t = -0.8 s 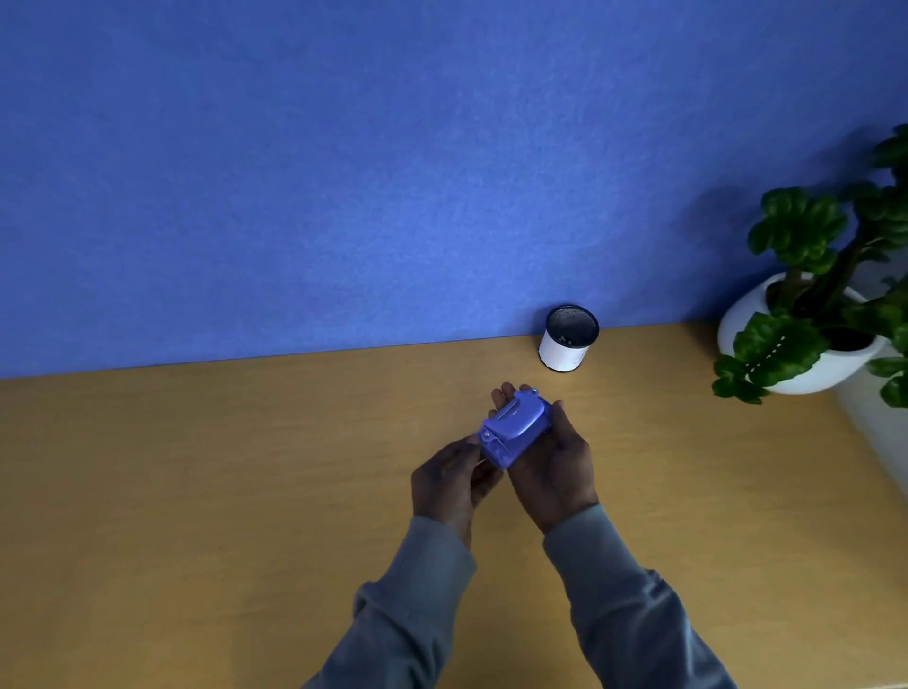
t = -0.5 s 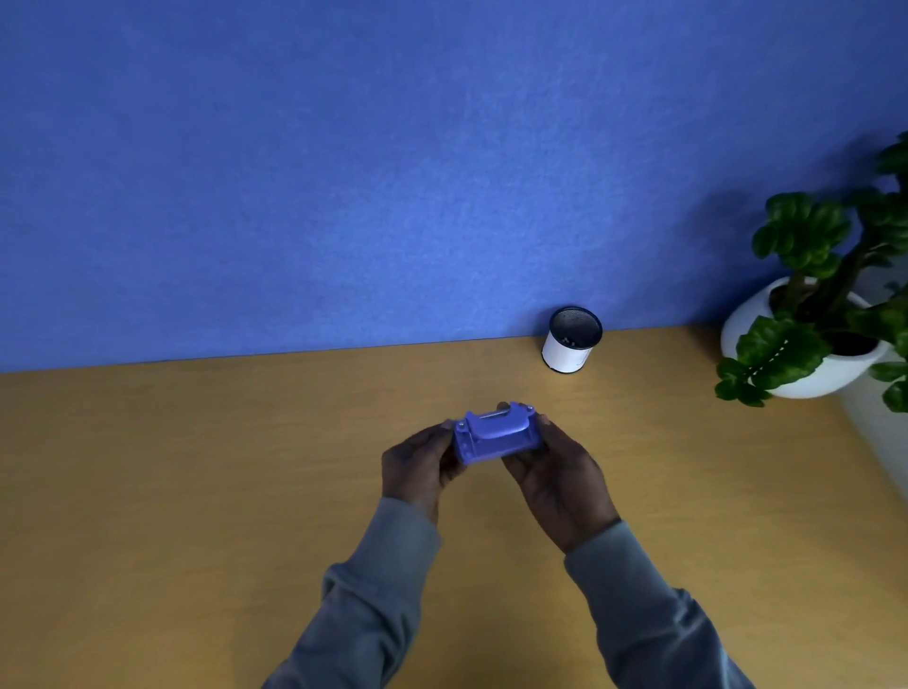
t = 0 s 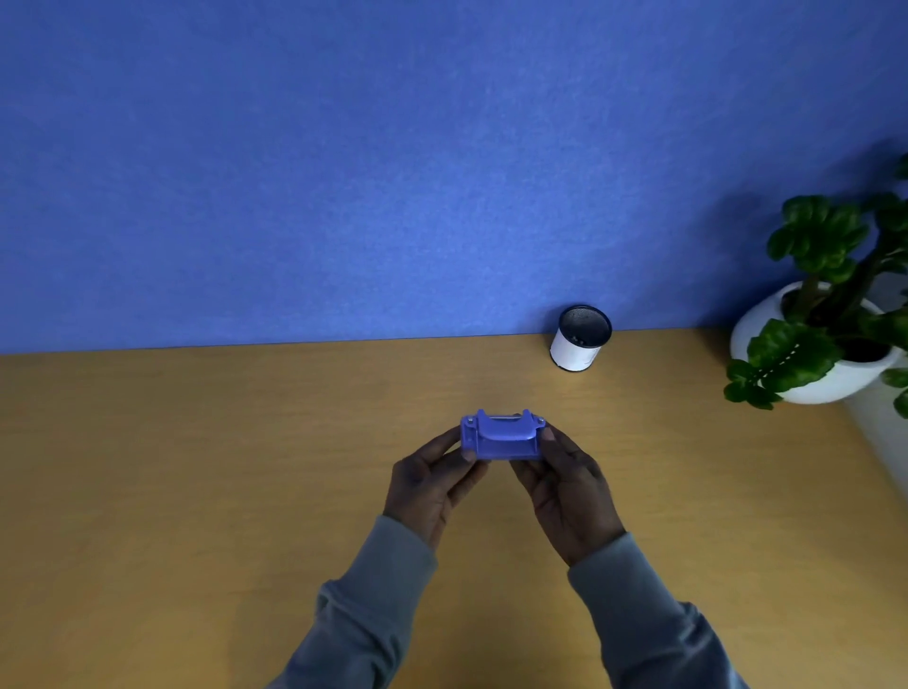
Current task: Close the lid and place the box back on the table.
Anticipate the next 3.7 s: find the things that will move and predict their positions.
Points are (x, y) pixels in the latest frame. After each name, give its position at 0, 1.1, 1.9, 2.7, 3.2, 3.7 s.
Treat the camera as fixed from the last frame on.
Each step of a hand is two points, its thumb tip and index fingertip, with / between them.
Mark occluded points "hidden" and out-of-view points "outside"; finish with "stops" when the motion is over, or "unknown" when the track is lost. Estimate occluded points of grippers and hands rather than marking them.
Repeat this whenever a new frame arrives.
small purple hole punch: (502, 436) (486, 434) (467, 379) (460, 373) stops
left hand: (475, 449)/(478, 427) (461, 440)/(463, 423) (442, 376)/(446, 372) (433, 369)/(439, 371) (435, 374)/(441, 373) (434, 381)/(441, 370)
right hand: (543, 428)/(520, 417) (524, 426)/(505, 415) (491, 385)/(480, 371) (484, 371)/(477, 373) (487, 370)/(480, 377) (497, 384)/(479, 373)

